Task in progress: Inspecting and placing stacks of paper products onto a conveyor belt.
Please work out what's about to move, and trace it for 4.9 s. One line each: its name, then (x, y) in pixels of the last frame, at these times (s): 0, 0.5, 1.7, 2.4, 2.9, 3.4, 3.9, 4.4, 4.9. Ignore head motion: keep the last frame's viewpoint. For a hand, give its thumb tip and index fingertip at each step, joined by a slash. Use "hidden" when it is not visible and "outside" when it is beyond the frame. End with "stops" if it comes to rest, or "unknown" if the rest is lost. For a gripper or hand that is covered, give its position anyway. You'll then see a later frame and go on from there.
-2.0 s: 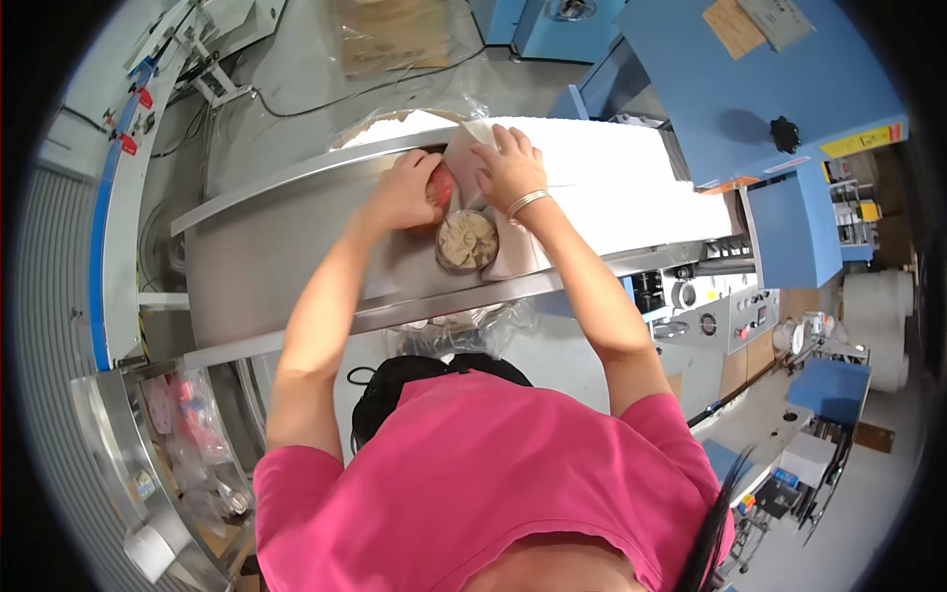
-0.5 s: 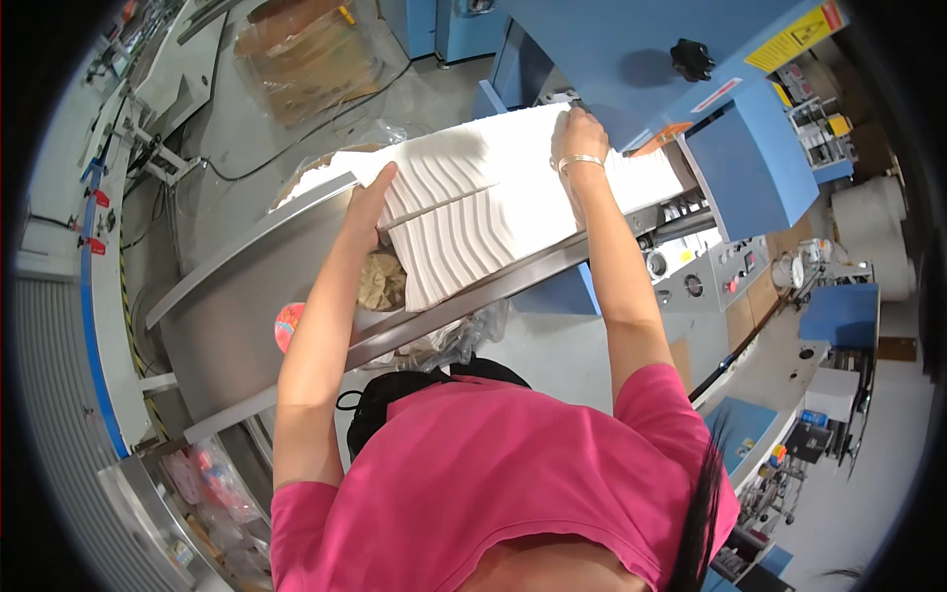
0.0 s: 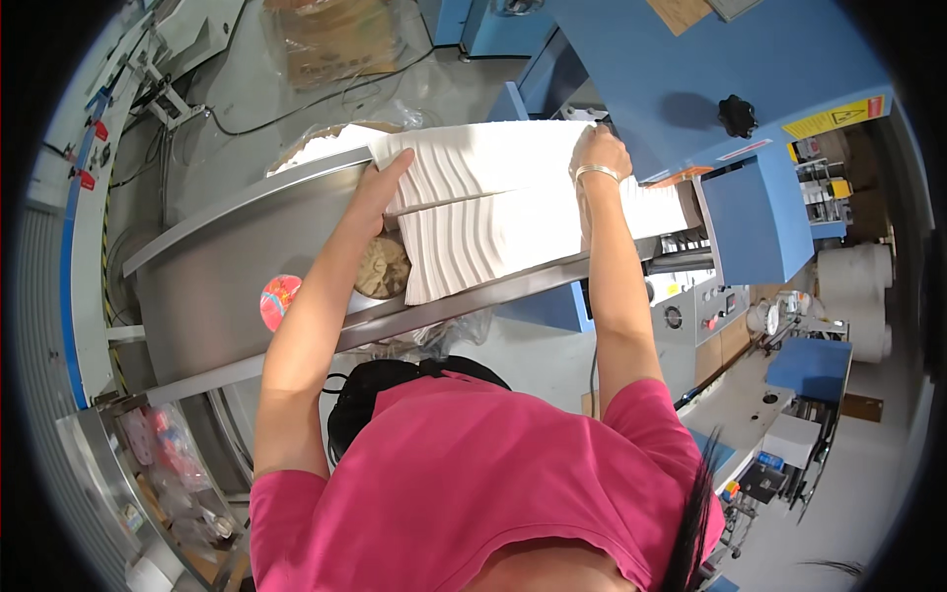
long stack of white napkins: (488, 160) (486, 158) (385, 176) (260, 234) (265, 231) (268, 229) (267, 234) (236, 251) (222, 282)
can with red patterned lid: (281, 302) (281, 302) (281, 302) (281, 302) (288, 303) (423, 116) (546, 161) stops
left hand: (408, 153)/(399, 162) (409, 154)/(401, 163) (326, 169)/(335, 171) (195, 234)/(210, 228) (198, 238)/(206, 227) (190, 244)/(199, 239) (187, 245)/(197, 243) (175, 242)/(192, 232) (159, 289)/(179, 281)
right hand: (591, 130)/(595, 134) (591, 130)/(592, 131) (465, 128)/(485, 133) (312, 199)/(350, 204) (286, 298)/(309, 261) (408, 135)/(462, 90) (432, 148)/(464, 150) (270, 212)/(314, 231) (278, 229)/(305, 233)

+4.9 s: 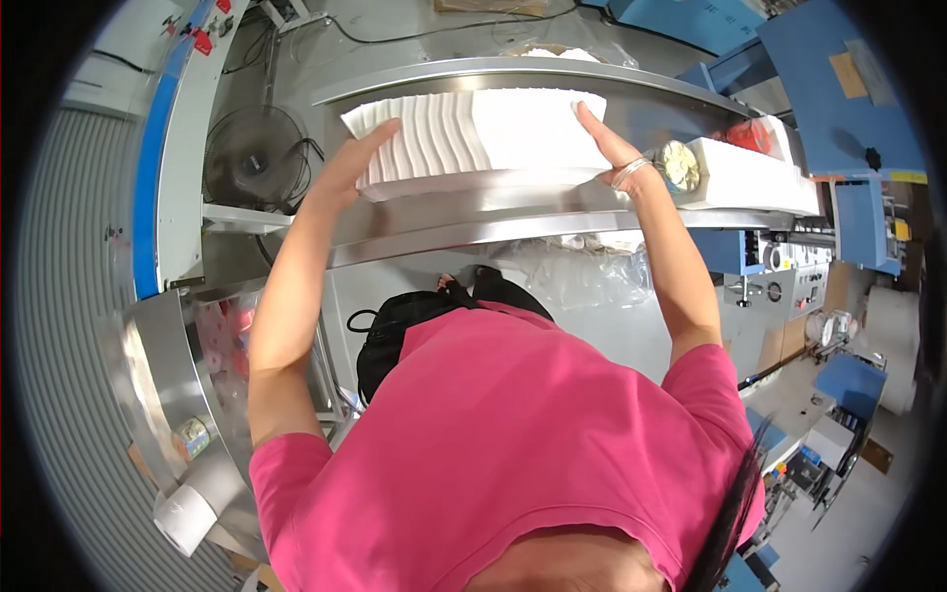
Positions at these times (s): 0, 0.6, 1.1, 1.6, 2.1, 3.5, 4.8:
long stack of white napkins: (476, 139) (489, 134) (349, 134) (166, 336) (177, 376) (158, 391) (165, 401)
small white napkin bundle: hidden hidden hidden hidden hidden (113, 317) (108, 153)
left hand: (390, 122)/(396, 129) (429, 121)/(437, 131) (274, 174)/(284, 158) (155, 381)/(172, 362) (179, 416)/(190, 433) (164, 331)/(153, 340) (170, 346)/(159, 344)
right hand: (579, 107)/(567, 123) (559, 115)/(546, 124) (439, 79)/(432, 62) (153, 290)/(160, 282) (159, 342)/(167, 336) (160, 300)/(159, 300) (151, 271)/(137, 273)

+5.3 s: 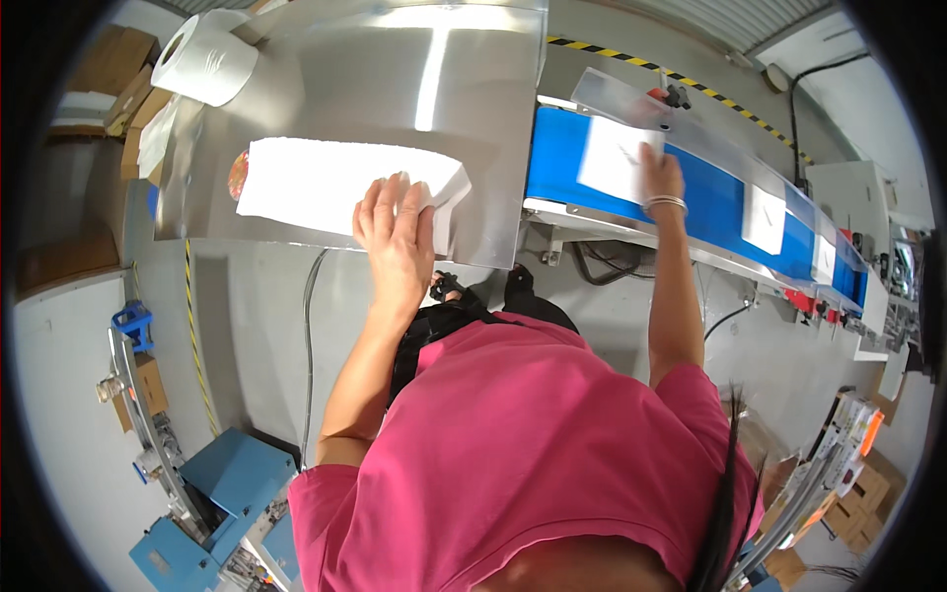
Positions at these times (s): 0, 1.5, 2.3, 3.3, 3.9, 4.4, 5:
long stack of white napkins: (348, 189) (328, 183) (324, 183) (321, 181) (314, 181) stops
small white napkin bundle: (618, 158) (821, 258) (821, 258) hidden hidden hidden hidden
small white napkin bundle: hidden (452, 206) (819, 272) (819, 272) (819, 272) hidden hidden
small white napkin bundle: hidden hidden (434, 190) (794, 261) (794, 261) (794, 261) hidden
small white napkin bundle: hidden hidden hidden (611, 153) (728, 202) stops
small white napkin bundle: hidden hidden hidden hidden (462, 175) (662, 176) (662, 176)
small white napkin bundle: hidden hidden hidden hidden hidden (327, 198) (604, 157)
left hand: (424, 214)/(417, 189) (405, 210)/(401, 183) (398, 209)/(380, 179) (374, 204)/(370, 181) (366, 202)/(352, 173) (364, 207)/(368, 192) (352, 200)/(351, 180)
right hand: (633, 147)/(649, 160) (479, 178)/(481, 157) (484, 167)/(488, 155) (622, 150)/(649, 147) (489, 151)/(503, 148) (492, 171)/(503, 132) (621, 147)/(657, 146)

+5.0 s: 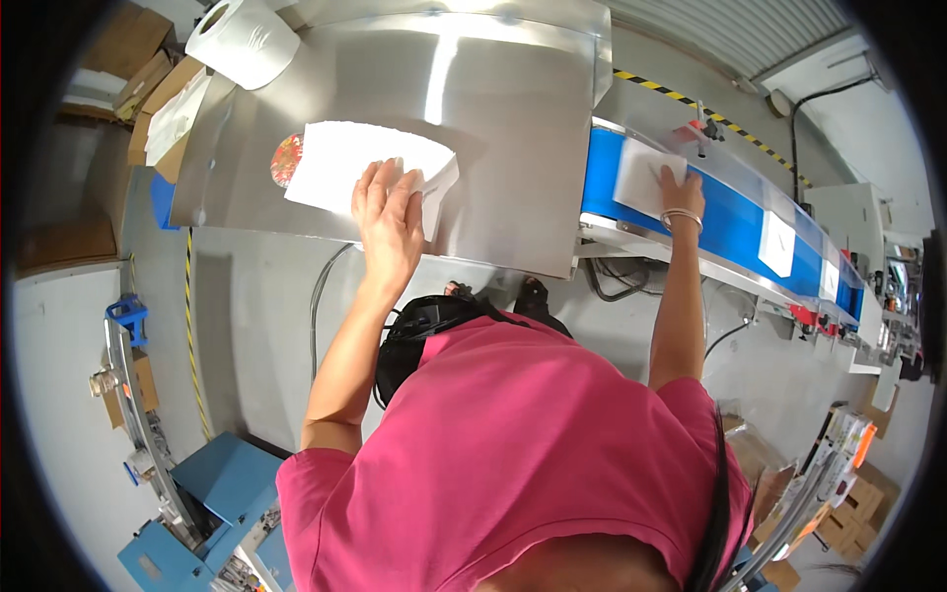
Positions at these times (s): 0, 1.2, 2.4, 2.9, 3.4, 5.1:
long stack of white napkins: (370, 170) (357, 164) (351, 166) (346, 164) (348, 163) (342, 146)
small white napkin bundle: (648, 179) (799, 255) hidden hidden hidden hidden
small white napkin bundle: hidden (424, 167) (772, 233) (772, 233) (772, 233) hidden
small white napkin bundle: hidden hidden (509, 170) (686, 193) (686, 193) hidden
small white napkin bundle: hidden hidden hidden (379, 167) (571, 160) (801, 265)
left hand: (414, 197)/(417, 176) (403, 196)/(408, 178) (375, 190)/(366, 161) (375, 194)/(384, 177) (364, 187)/(359, 159) (357, 177)/(348, 151)
right hand: (657, 170)/(687, 170) (452, 193)/(448, 150) (535, 155)/(546, 151) (495, 175)/(501, 137) (596, 166)/(616, 159) (410, 160)/(414, 136)

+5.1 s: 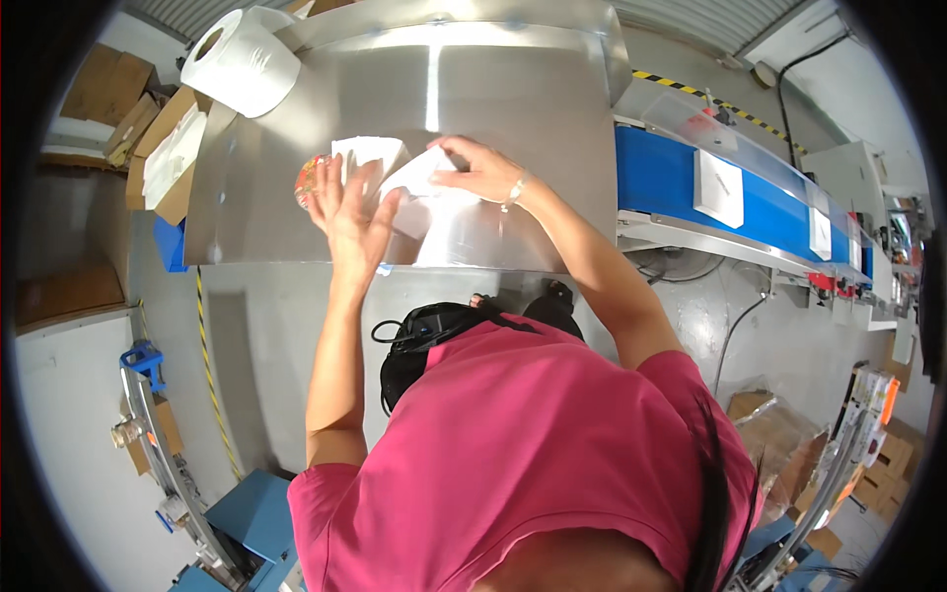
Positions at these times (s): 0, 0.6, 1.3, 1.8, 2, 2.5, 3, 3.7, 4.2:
small white napkin bundle: (419, 181) (663, 168) (857, 252) (857, 252) (857, 252) (857, 252) (857, 252) (857, 252) hidden
small white napkin bundle: hidden hidden (541, 162) (794, 219) stops
small white napkin bundle: hidden hidden hidden (383, 179) (387, 175) (614, 167) (728, 188) stops
small white napkin bundle: hidden hidden hidden hidden (355, 160) (386, 171) (628, 217) (653, 168) (719, 183)
left hand: (387, 197)/(374, 170) (369, 196)/(369, 174) (351, 198)/(340, 174) (356, 201)/(355, 178) (365, 197)/(363, 176) (367, 183)/(362, 168) (610, 209)/(611, 192) (629, 144)/(624, 134) (600, 186)/(599, 181)
right hand: (439, 175)/(438, 150) (653, 139)/(686, 135) (548, 148)/(563, 146) (485, 167)/(487, 127) (401, 184)/(391, 152) (640, 149)/(652, 150) (725, 175)/(728, 162) (679, 154)/(676, 166) (751, 191)/(757, 194)

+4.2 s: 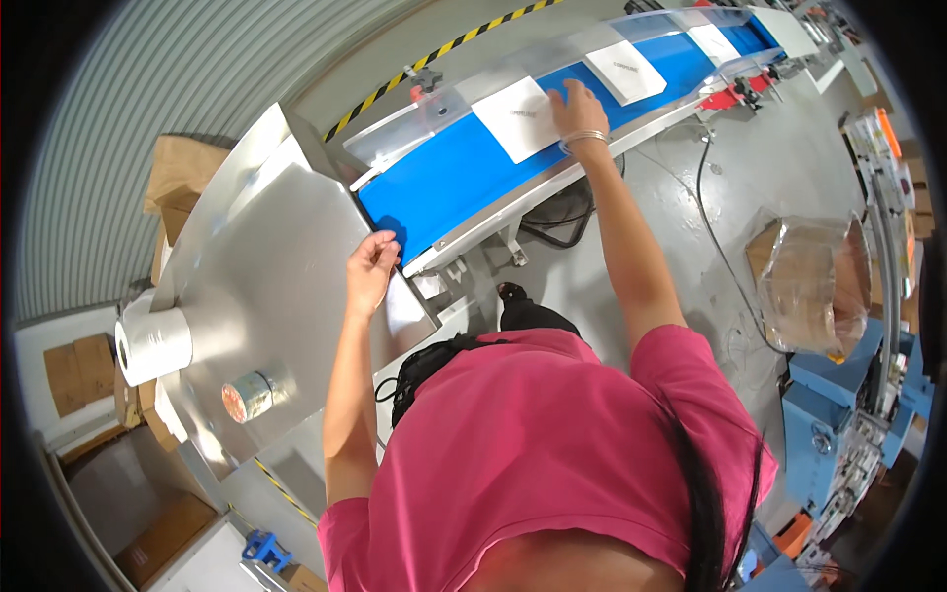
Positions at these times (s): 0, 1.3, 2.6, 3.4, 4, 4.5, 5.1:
can with crumpled yellowish top: hidden (675, 539) (671, 545) (695, 552) stops
left hand: (397, 244)/(397, 237) (434, 272)/(434, 233) (652, 545)/(681, 549) (644, 556)/(669, 536) (655, 559)/(665, 533) stops
right hand: (553, 94)/(569, 88) (460, 420)/(467, 416) (651, 564)/(668, 564) (647, 591)/(657, 590) outside outside outside

